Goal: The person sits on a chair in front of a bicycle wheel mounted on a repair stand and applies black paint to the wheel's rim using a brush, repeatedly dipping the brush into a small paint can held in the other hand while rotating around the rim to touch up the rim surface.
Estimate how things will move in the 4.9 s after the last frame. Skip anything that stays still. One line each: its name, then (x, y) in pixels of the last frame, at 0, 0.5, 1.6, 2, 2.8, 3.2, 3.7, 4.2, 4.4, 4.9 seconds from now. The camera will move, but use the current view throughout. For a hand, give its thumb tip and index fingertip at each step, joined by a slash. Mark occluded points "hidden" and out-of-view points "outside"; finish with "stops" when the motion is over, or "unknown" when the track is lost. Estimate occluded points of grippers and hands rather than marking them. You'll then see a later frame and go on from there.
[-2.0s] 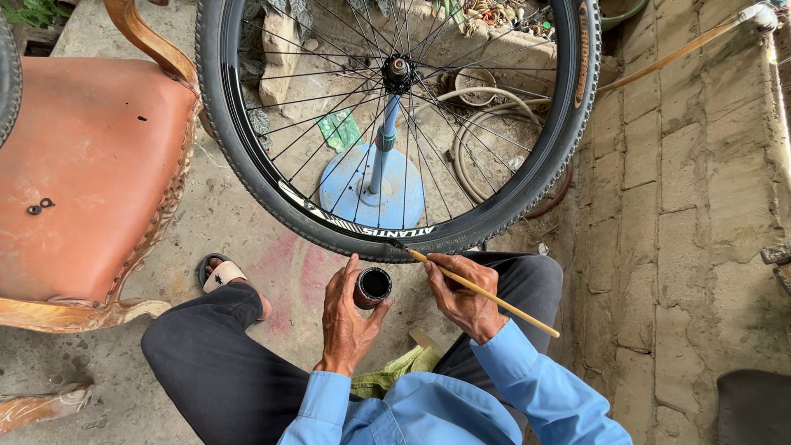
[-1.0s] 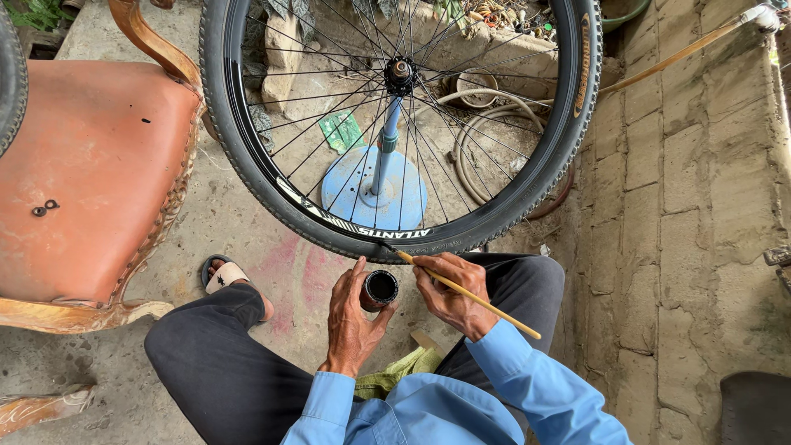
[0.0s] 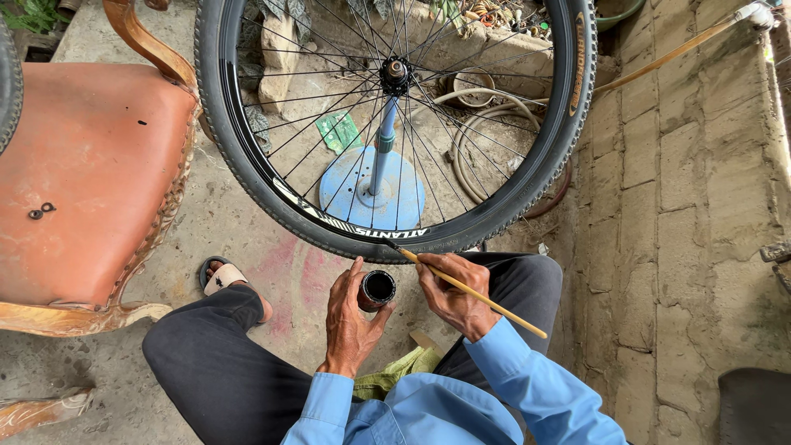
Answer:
wooden-handled paintbrush: (466, 289) (468, 290) (467, 286) (475, 286) (486, 291) (454, 285) (467, 290) (451, 283) (460, 288) (472, 290)
right hand: (421, 263)/(420, 255) (423, 264)/(424, 255) (420, 261)/(422, 252) (428, 262)/(431, 252) (437, 262)/(438, 253) (408, 266)/(406, 253) (421, 267)/(418, 254) (406, 264)/(404, 252) (416, 268)/(415, 255) (426, 263)/(424, 254)

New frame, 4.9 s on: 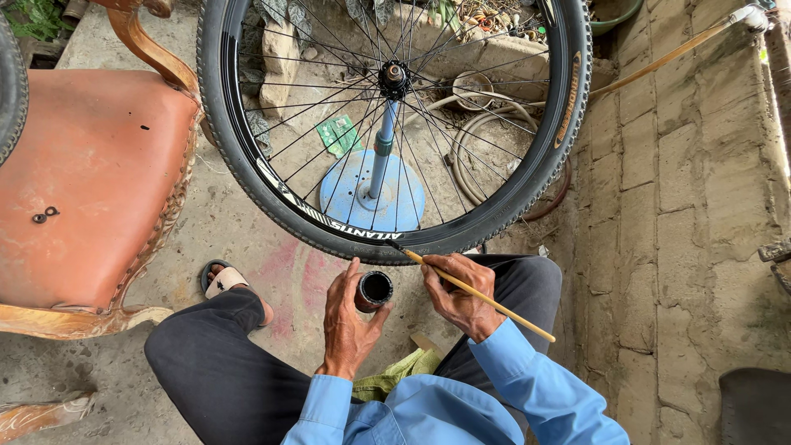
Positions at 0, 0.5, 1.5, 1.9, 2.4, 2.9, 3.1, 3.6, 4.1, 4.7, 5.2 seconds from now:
wooden-handled paintbrush: (472, 290) (468, 285) (463, 282) (467, 282) (474, 282) (474, 279) (468, 276) (479, 276) (479, 272) (475, 273) (473, 272)

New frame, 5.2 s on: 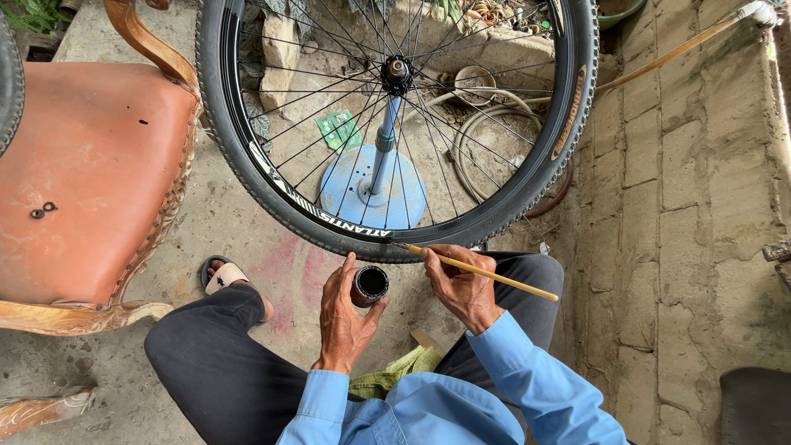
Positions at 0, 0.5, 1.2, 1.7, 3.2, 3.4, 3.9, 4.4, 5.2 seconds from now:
wooden-handled paintbrush: (475, 269) (486, 274) (490, 266) (466, 273) (483, 255) (476, 253) (477, 244) (476, 226) (488, 233)
right hand: (426, 251)/(425, 246) (434, 252)/(437, 245) (441, 246)/(441, 240) (419, 256)/(418, 247) (434, 240)/(432, 235) (427, 240)/(427, 236) (428, 236)/(428, 233) (426, 226)/(427, 227) (439, 227)/(438, 228)

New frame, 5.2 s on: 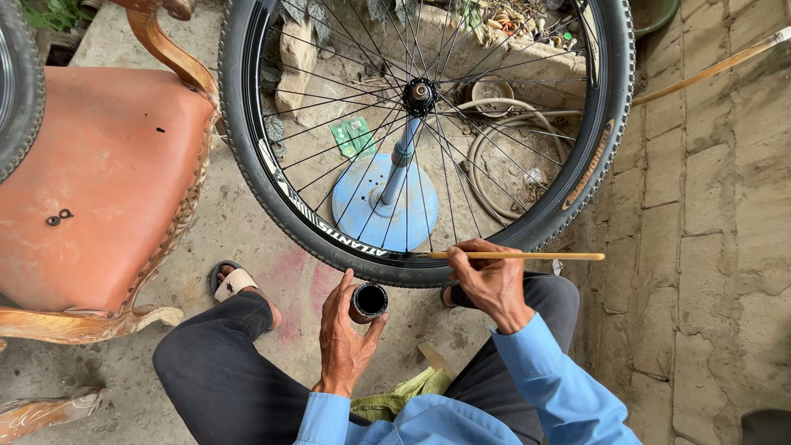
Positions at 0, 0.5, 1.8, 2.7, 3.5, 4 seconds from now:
wooden-handled paintbrush: (504, 255) (506, 255) (500, 272) (491, 280) (511, 325) (485, 322)
small can of black paint: (368, 303) (365, 297) (366, 294) (365, 295) (345, 297) (351, 293)
black Atlantis bicycle wheel: (420, 96) (418, 93) (416, 92) (413, 93) (398, 105) (406, 102)
left hand: (387, 318)/(360, 281) (385, 311)/(357, 273) (388, 305)/(358, 270) (385, 308)/(358, 274) (366, 304)/(336, 271) (370, 303)/(338, 268)
right hand: (454, 246)/(452, 247) (454, 245)/(453, 243) (450, 257)/(448, 252) (442, 266)/(439, 260) (462, 303)/(453, 298) (425, 300)/(422, 292)

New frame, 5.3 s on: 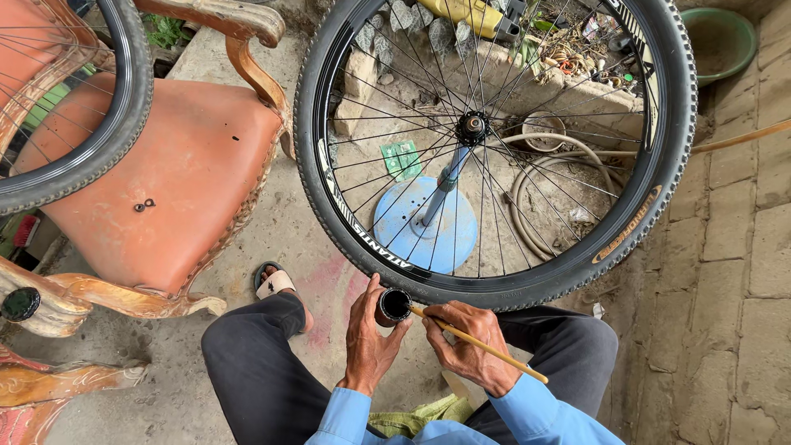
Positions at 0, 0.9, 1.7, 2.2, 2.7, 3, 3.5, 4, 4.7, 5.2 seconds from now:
wooden-handled paintbrush: (473, 341) (488, 293) (429, 265) (431, 265) (431, 261) (431, 264) (428, 261) (432, 264) (441, 270) (442, 267)
small can of black paint: (393, 308) (379, 316) (374, 329) stops
black Atlantis bicycle wheel: (472, 129) (459, 140) (459, 153) stops
left hand: (411, 321)/(383, 280) (396, 329)/(368, 293) (391, 343)/(366, 309) (391, 345)/(365, 307) (392, 345)/(367, 311) (392, 344)/(368, 308) (393, 344)/(368, 309) (391, 344)/(366, 305) stops
right hand: (430, 324)/(427, 312) (443, 272)/(436, 267) (391, 248)/(388, 244) (392, 248)/(389, 245) (396, 246)/(391, 241) (396, 249)/(390, 246) (392, 245)/(388, 241) (396, 250)/(392, 247) (404, 258)/(398, 256) (403, 252)/(400, 254)

